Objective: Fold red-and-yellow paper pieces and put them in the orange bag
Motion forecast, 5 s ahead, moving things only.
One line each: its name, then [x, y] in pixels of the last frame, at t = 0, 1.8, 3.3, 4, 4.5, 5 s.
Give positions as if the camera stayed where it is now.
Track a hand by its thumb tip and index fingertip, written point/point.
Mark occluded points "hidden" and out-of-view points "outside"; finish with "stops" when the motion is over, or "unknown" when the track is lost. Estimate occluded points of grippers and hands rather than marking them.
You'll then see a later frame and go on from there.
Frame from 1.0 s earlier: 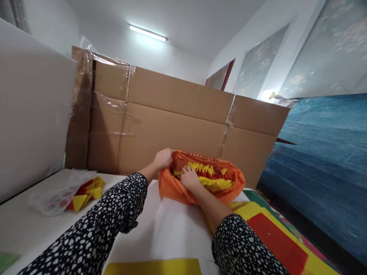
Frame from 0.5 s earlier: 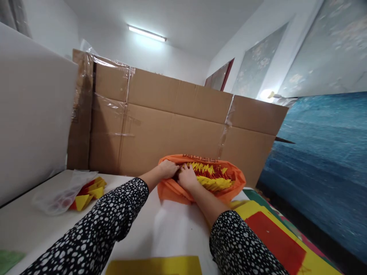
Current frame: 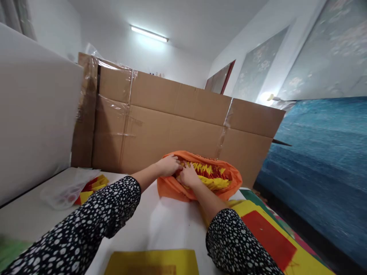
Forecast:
yellow paper sheet with red square: [153, 264] outside outside outside outside outside
left hand: [177, 170]/[179, 170] outside outside outside outside outside
right hand: [178, 177]/[178, 172] outside outside outside outside outside

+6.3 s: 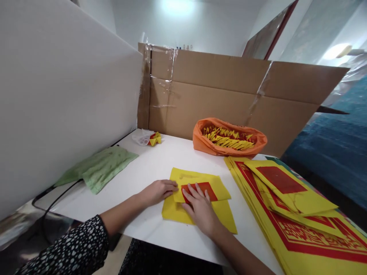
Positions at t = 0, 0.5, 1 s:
left hand: [173, 193]/[180, 192] [178, 179]/[180, 177] [178, 185]/[181, 181]
right hand: [183, 204]/[181, 191] [190, 186]/[189, 184] [188, 196]/[193, 198]

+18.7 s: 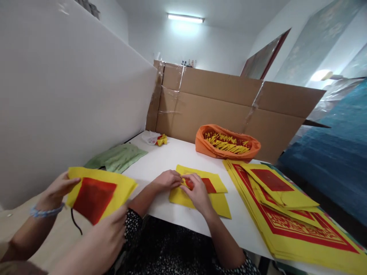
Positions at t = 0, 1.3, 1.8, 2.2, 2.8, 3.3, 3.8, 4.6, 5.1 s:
yellow paper sheet with red square: [201, 184] [200, 182] [202, 183] [202, 184] [204, 185] [204, 182] [207, 162] [203, 176] [204, 174]
left hand: [181, 184]/[181, 181] [182, 184]/[185, 186] [189, 197]/[193, 188] [190, 201]/[193, 189] [192, 205]/[197, 191] [187, 184]/[196, 181] [186, 167]/[198, 157] [180, 180]/[195, 180] [185, 176]/[190, 170]
right hand: [179, 187]/[180, 179] [194, 185]/[192, 184] [194, 184]/[193, 187] [194, 184]/[194, 186] [201, 207]/[198, 195] [211, 193]/[204, 192] [211, 170]/[206, 168] [198, 192]/[190, 178] [199, 178]/[202, 182]

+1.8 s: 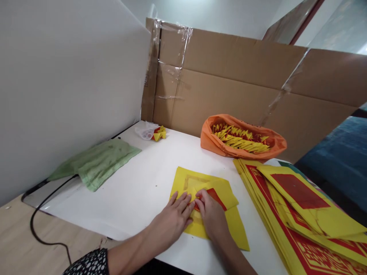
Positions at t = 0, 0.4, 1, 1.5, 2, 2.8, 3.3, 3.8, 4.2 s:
yellow paper sheet with red square: [209, 198] [209, 198] [211, 200] [212, 196] [219, 175] [211, 188] stops
left hand: [192, 218]/[196, 203] [192, 223]/[196, 204] [195, 234]/[203, 210] [189, 198]/[202, 193] [189, 179]/[207, 169] [180, 192]/[200, 194] [186, 186]/[194, 177] [183, 183]/[190, 175] [181, 185]/[192, 177]
right hand: [198, 199]/[197, 201] [199, 199]/[198, 200] [207, 230]/[202, 213] [226, 225]/[212, 216] [227, 192]/[217, 182] [203, 210]/[194, 192] [205, 189]/[209, 194] [208, 191]/[204, 184] [209, 191]/[199, 186]

